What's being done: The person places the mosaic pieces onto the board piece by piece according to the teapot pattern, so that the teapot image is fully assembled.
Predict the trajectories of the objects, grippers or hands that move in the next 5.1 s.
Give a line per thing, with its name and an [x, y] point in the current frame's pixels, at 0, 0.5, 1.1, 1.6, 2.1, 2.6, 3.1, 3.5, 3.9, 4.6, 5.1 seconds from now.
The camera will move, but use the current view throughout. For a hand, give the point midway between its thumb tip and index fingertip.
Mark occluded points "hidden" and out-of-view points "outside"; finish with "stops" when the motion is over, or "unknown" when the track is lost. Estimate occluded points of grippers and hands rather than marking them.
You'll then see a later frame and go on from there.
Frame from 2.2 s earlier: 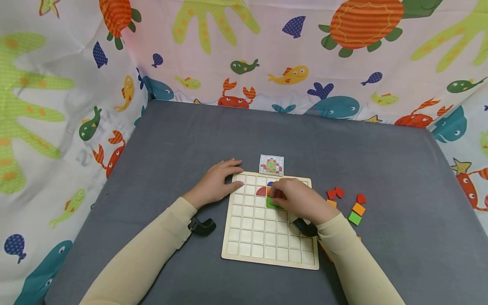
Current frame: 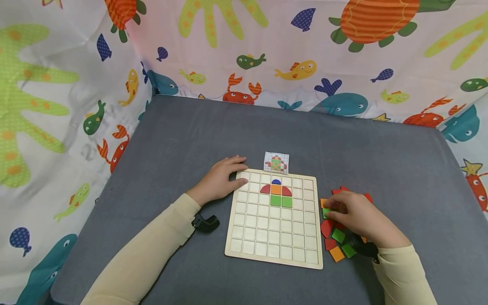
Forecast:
green square tile: [326, 213] [327, 213] [324, 212] [318, 205] [302, 200] [281, 200] [267, 196] stops
right hand: [324, 212] [324, 214] [324, 210] [318, 203] [301, 198] [284, 198] [269, 194] [264, 196] [264, 197] stops

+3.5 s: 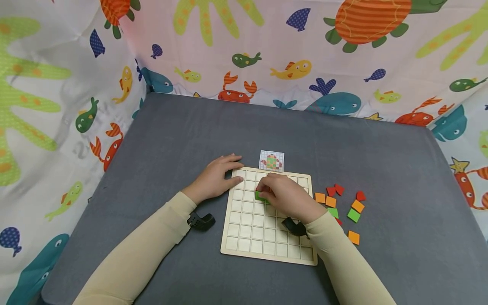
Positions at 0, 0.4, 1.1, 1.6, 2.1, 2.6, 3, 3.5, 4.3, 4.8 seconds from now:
orange square tile: [320, 197] [320, 197] [320, 197] [320, 197] hidden hidden hidden [320, 197] [315, 199] [301, 203]
right hand: [260, 194] [260, 195] [260, 194] [263, 196] [277, 193] [294, 193] [313, 196] [317, 199] [313, 201] [299, 204]

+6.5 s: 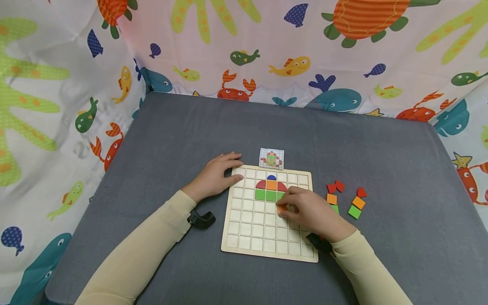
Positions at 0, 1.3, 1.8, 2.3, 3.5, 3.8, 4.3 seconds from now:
green square tile: hidden [332, 211] [330, 207] [326, 205] [286, 202] [274, 204] [271, 206]
right hand: [279, 209] [330, 204] [329, 209] [329, 208] [285, 206] [273, 207] [269, 208]

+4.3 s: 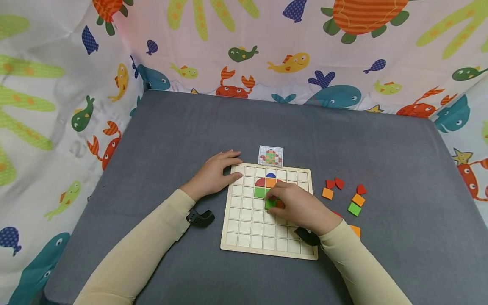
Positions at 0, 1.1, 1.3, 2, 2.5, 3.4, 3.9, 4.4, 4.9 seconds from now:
orange square tile: [327, 193] [327, 193] [327, 193] [327, 193] [325, 194] [320, 190] [303, 188] [281, 192] [262, 201]
right hand: [269, 206] [271, 207] [279, 201] [323, 185] [324, 193] [319, 190] [306, 189] [283, 194] [267, 201]

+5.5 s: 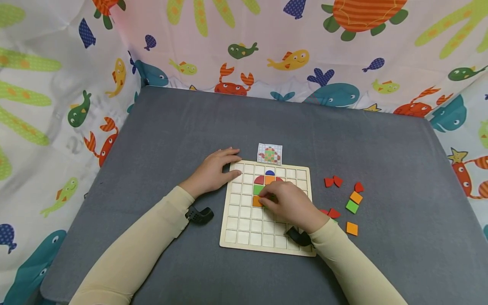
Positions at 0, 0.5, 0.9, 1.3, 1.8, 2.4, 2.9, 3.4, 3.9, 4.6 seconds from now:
green square tile: [352, 207] [352, 207] [352, 207] [352, 207] [352, 207] [352, 207] [350, 206] [343, 204] [332, 201] [304, 200]
right hand: [260, 200] [261, 202] [267, 198] [289, 188] [318, 184] [346, 195] [347, 207] [343, 208] [328, 201] [302, 201]

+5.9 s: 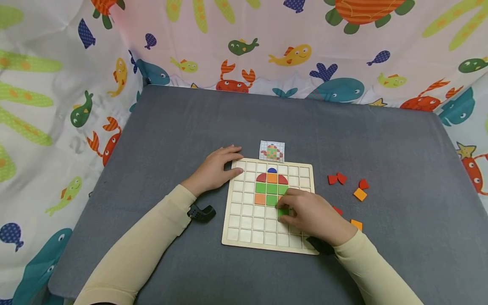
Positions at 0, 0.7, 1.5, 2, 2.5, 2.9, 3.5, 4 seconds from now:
orange square tile: [360, 194] [360, 194] [360, 194] [360, 194] [356, 193] [344, 192] [312, 195] [283, 205]
right hand: [280, 215] [280, 216] [314, 195] [345, 191] [348, 193] [337, 193] [308, 197] [281, 207]

